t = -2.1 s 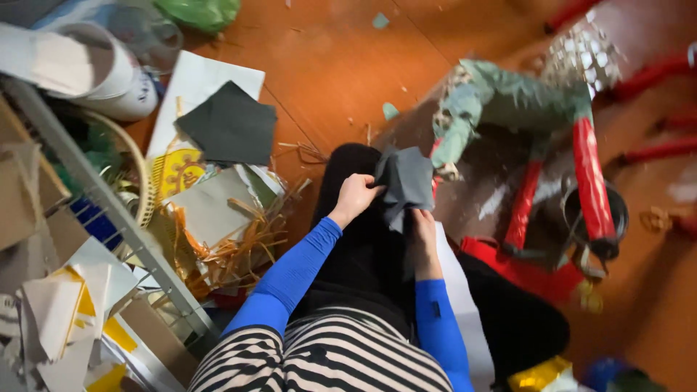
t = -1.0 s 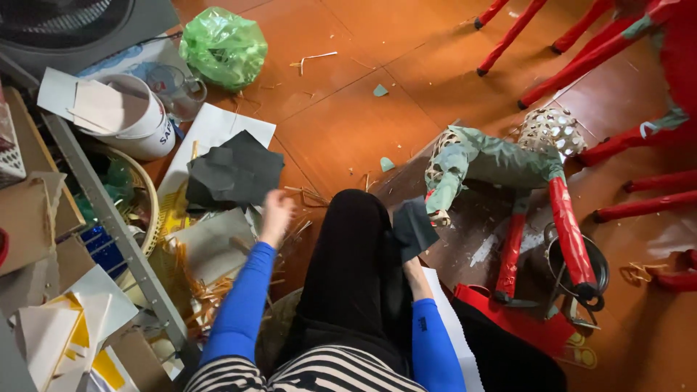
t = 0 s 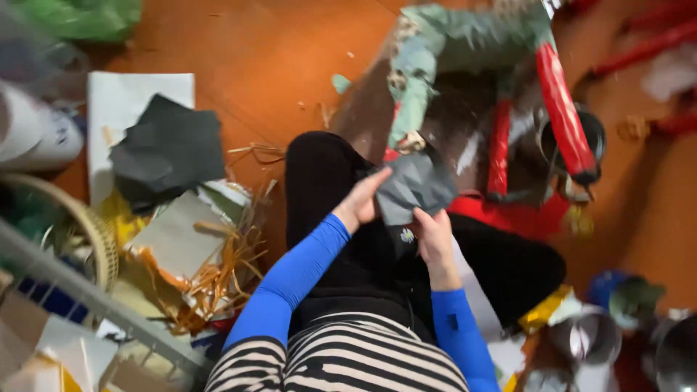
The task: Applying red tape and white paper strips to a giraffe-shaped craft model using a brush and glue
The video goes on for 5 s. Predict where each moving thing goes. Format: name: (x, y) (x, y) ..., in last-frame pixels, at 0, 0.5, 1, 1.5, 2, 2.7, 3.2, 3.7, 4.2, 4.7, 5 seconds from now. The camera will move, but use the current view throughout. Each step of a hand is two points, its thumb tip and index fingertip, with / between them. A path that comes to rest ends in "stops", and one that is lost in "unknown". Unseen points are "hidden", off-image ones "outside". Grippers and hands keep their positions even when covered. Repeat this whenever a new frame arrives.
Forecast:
giraffe-shaped craft model: (479, 38) (479, 38) (479, 38) (446, 60) (451, 60) (458, 63) (464, 59) (460, 59) (453, 56) (463, 70) (463, 76)
black paper sheet: (416, 187) (399, 172) (383, 128) (401, 144) (413, 148) (428, 154) (429, 165) (415, 148) (412, 156) (405, 171) (405, 175)
red paper strip with white back: (475, 289) (475, 289) (475, 289) (475, 289) (475, 289) (475, 289) (475, 289) (475, 289) (475, 289) (475, 289) (430, 265)
left hand: (391, 164)/(402, 173) (374, 165)/(385, 172) (357, 154)/(396, 171) (400, 184)/(398, 175) (404, 162)/(400, 157) (409, 159)/(403, 154) (409, 164)/(403, 158) (408, 157)/(405, 157) (397, 156)/(412, 156) (399, 172)/(395, 171) (385, 163)/(387, 171)
right hand: (414, 207)/(422, 195) (437, 187)/(444, 174) (403, 170)/(407, 174) (412, 160)/(415, 160) (408, 164)/(415, 154) (435, 199)/(456, 162) (401, 188)/(404, 186) (407, 143)/(442, 124) (385, 137)/(423, 101) (415, 197)/(431, 185) (409, 245)/(419, 237)

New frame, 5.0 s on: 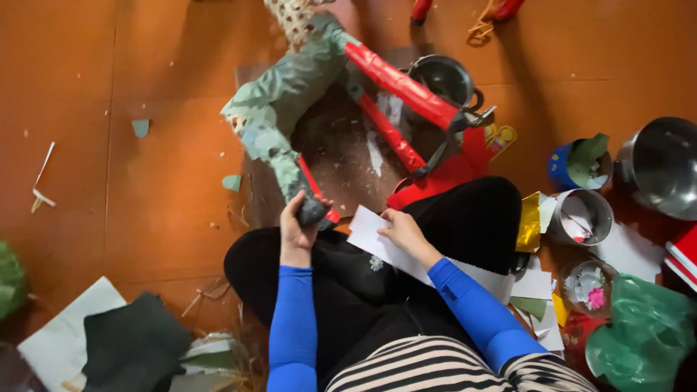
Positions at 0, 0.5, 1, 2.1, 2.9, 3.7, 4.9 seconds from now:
giraffe-shaped craft model: (294, 85) (305, 80) (303, 61) (281, 77) (283, 97) (283, 97) (290, 79)
black paper sheet: (311, 208) (296, 214) (298, 199) (301, 212) (321, 232) stops
red paper strip with white back: (397, 248) (471, 162) (486, 89) (427, 181) (291, 321) (268, 255) (290, 210)
left hand: (300, 191)/(307, 195) (277, 203)/(286, 203) (276, 199)/(293, 196) (305, 183)/(311, 187) (266, 198)/(292, 185) (317, 195)/(315, 197) (335, 187)/(328, 179)
right hand: (376, 234)/(379, 220) (418, 148)/(445, 129) (467, 95)/(465, 97) (380, 127)/(366, 115) (315, 211)/(293, 205) (367, 176)/(361, 195) (348, 182)/(356, 172)

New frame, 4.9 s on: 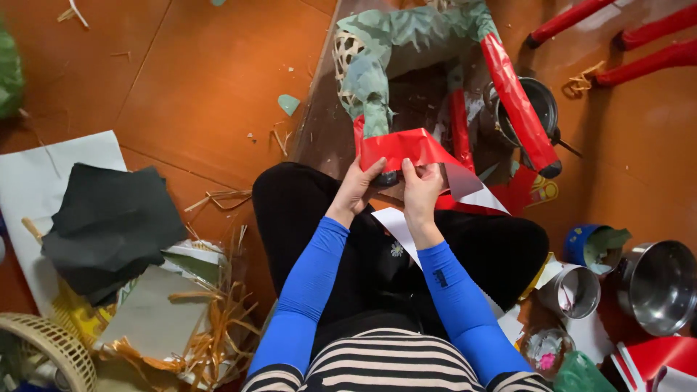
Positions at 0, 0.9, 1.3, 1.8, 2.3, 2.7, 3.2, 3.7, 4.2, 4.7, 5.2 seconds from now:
giraffe-shaped craft model: (419, 30) (428, 38) (422, 42) (416, 48) (410, 41) (420, 46) (418, 48) (423, 54) (410, 47) (415, 51) (417, 46)
red paper strip with white back: (419, 150) (436, 170) (365, 168) (387, 103) (379, 135) (413, 156) (398, 161) (343, 108) (375, 153) (381, 162) (370, 163)
left hand: (386, 158)/(376, 149) (358, 145)/(380, 154) (353, 166)/(323, 145) (436, 158)/(451, 124) (378, 153)/(367, 145) (382, 169)/(366, 157) (388, 178)/(355, 145) (375, 107)/(349, 99) (377, 152)/(356, 137) (394, 164)/(362, 140) (388, 165)/(356, 135)
right hand: (402, 159)/(413, 153) (362, 150)/(394, 126) (366, 152)/(373, 141) (377, 162)/(377, 148) (423, 142)/(415, 135) (416, 169)/(400, 166) (358, 149)/(368, 155) (356, 177)/(376, 146) (393, 145)/(390, 151) (419, 162)/(412, 160) (352, 135)/(359, 133)

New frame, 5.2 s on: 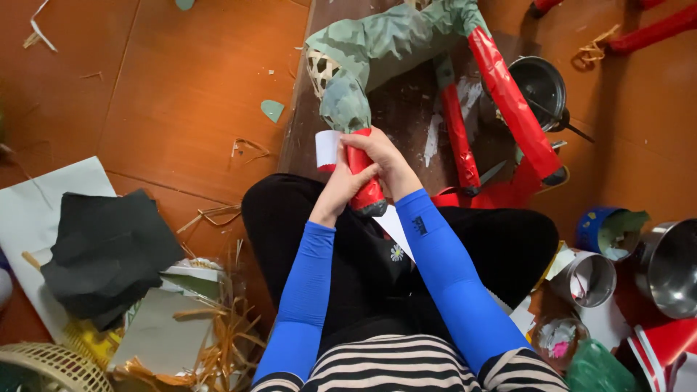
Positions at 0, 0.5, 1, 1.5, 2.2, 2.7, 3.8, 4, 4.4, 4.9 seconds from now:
giraffe-shaped craft model: (392, 41) (392, 42) (386, 40) (386, 40) (397, 47) (374, 25) (406, 59) (418, 47) (378, 0) (229, 34)
black paper sheet: (372, 208) (372, 208) (372, 208) (372, 208) (372, 208) (372, 208) (372, 208) (408, 210) (463, 371) (425, 309)
red paper strip with white back: (359, 163) (353, 94) (380, 122) (360, 175) (361, 163) (348, 153) (375, 175) (395, 163) (443, 318) (382, 229)
left hand: (378, 165)/(344, 134) (381, 104)/(359, 59) (365, 140)/(354, 129) (375, 142)/(356, 127) (336, 117)/(334, 122) (318, 93)/(296, 76) (313, 121)/(295, 105) (359, 152)/(327, 136) (365, 277)/(346, 210) (317, 287)/(243, 251)
right hand: (337, 136)/(345, 133) (344, 146)/(355, 127) (400, 111)/(408, 113) (333, 125)/(367, 95) (350, 96)/(365, 90) (338, 94)/(348, 85) (400, 195)/(383, 169) (404, 180)/(382, 158) (463, 369)/(409, 281) (378, 277)/(378, 201)

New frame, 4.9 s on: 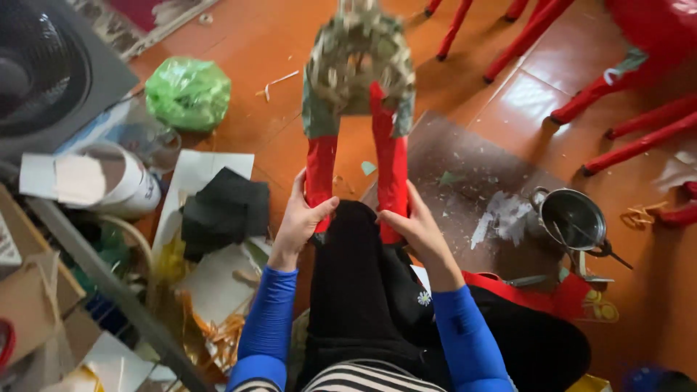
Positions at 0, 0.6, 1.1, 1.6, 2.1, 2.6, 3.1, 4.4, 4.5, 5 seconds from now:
giraffe-shaped craft model: (359, 76) (372, 105) (364, 97) stops
white paper strip with red back: (421, 279) (421, 279) (442, 328) (439, 314) (436, 318) (453, 329) (451, 315) (447, 302) (443, 301) (453, 262)
left hand: (339, 201)/(313, 167) (318, 179)/(318, 169) (366, 246)/(370, 240) (401, 256)/(422, 245) (393, 254)/(409, 240) (431, 309)/(433, 309) (432, 309)/(414, 295) (452, 269)/(459, 290) (443, 259)/(446, 293) (451, 242)/(461, 220)
right hand: (378, 217)/(396, 174) (428, 249)/(434, 235) (443, 320)/(455, 299) (460, 332)/(461, 318) (466, 333)/(464, 332) (441, 307)/(448, 314) (458, 298)/(455, 309) (348, 367)/(350, 358) (346, 364)/(350, 355) (477, 257)/(493, 242)

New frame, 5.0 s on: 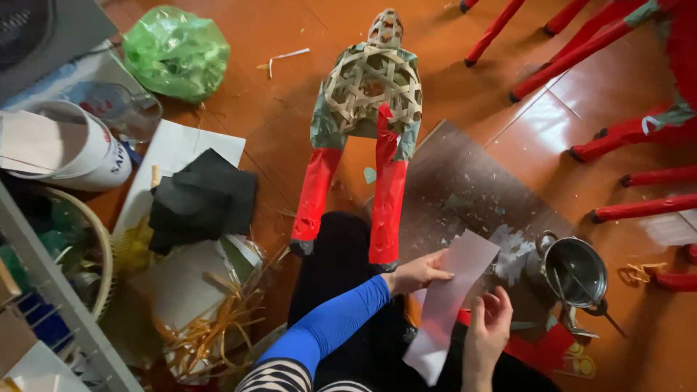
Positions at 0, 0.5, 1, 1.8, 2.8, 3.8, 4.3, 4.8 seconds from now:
white paper strip with red back: (449, 299) (491, 271) (442, 269) (444, 268) (458, 257) stops
glue brush: (594, 303) (594, 303) (607, 325) (561, 308) (551, 285) (553, 281) stops
left hand: (450, 278)/(464, 254) (447, 317)/(442, 299) (417, 298)/(419, 286) (415, 288)/(418, 273) (409, 278)/(403, 271) stops
right hand: (476, 303)/(497, 289) (530, 241)/(534, 239) (547, 297)/(572, 286) (558, 322)/(562, 321) (532, 301)/(527, 303) (533, 296)/(530, 298) (528, 295)/(524, 297) (528, 293)/(524, 295)

